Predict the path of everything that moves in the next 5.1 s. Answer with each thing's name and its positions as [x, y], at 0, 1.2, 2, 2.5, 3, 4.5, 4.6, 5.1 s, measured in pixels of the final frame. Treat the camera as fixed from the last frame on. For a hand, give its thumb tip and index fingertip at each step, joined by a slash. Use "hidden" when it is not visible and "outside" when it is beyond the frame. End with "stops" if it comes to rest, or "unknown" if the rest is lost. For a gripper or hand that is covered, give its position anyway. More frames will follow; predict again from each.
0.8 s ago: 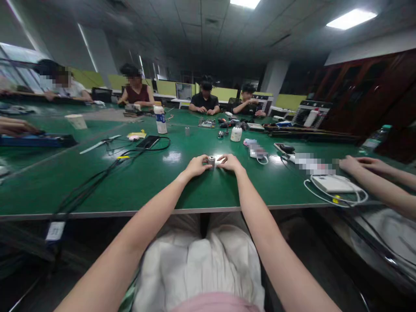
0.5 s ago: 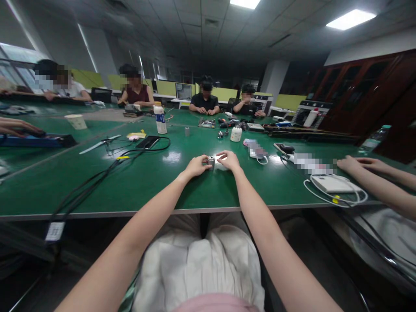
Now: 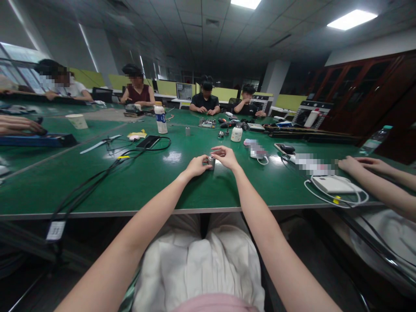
left hand: [211, 167]/[211, 161] [211, 157]/[210, 158] [202, 163]/[200, 160] [206, 154]/[206, 149] [209, 157]/[211, 152] [200, 164]/[201, 161] [200, 162]/[201, 159] [210, 156]/[209, 153]
right hand: [211, 156]/[211, 150] [205, 171]/[207, 166] [204, 170]/[208, 164] [203, 167]/[205, 161] stops

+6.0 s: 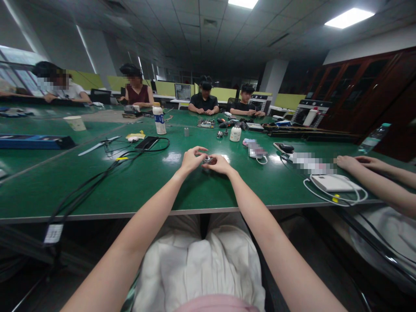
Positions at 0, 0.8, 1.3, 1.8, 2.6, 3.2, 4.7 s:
left hand: [206, 155]/[207, 151] [198, 151]/[199, 159] [203, 148]/[205, 151] [205, 151]/[205, 150] [201, 159]/[200, 154] [207, 154]/[206, 149] [209, 158]/[208, 151]

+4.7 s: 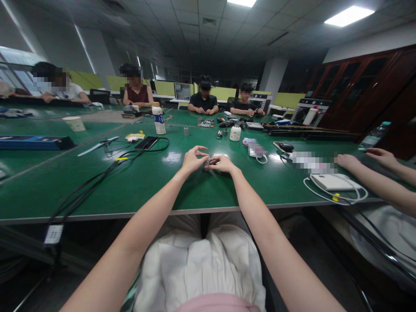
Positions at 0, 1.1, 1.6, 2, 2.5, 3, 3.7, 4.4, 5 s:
left hand: [209, 157]/[207, 150] [196, 156]/[192, 153] [206, 158]/[203, 154] [206, 157]/[203, 153] [206, 158]/[204, 155] [207, 160]/[204, 154] [198, 164]/[195, 159] [206, 159]/[205, 153] [207, 159]/[205, 153]

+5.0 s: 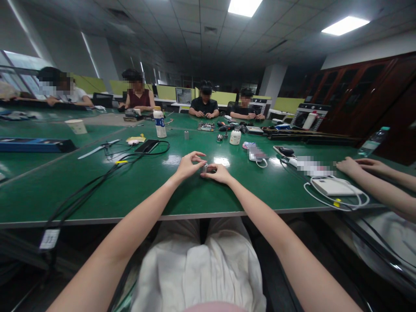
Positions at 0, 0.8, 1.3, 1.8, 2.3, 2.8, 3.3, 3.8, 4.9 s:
left hand: [206, 163]/[205, 157] [194, 166]/[192, 165] [205, 162]/[205, 162] [205, 164]/[208, 164] [205, 163]/[208, 159] [203, 159]/[202, 158] [195, 166]/[194, 165] [206, 161]/[202, 158] [207, 164]/[206, 158]

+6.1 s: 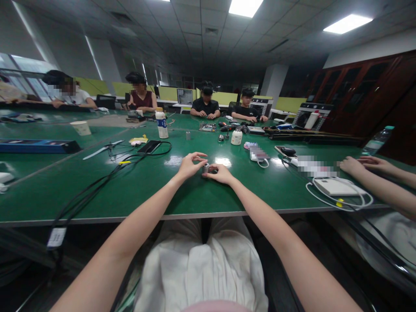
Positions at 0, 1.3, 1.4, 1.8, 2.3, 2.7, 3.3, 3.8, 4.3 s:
left hand: [207, 162]/[207, 157] [197, 167]/[195, 164] [197, 168]/[196, 165] [204, 158]/[202, 153] [208, 165]/[208, 157] [206, 164]/[207, 156] [208, 165]/[208, 158] [198, 161]/[196, 157] [199, 162]/[198, 159]

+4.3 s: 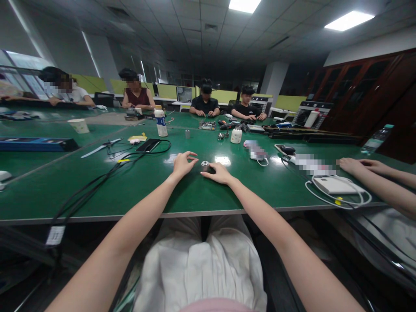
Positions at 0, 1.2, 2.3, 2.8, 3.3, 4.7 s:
left hand: [198, 161]/[197, 157] [221, 156]/[219, 156] [219, 149]/[220, 142] unknown

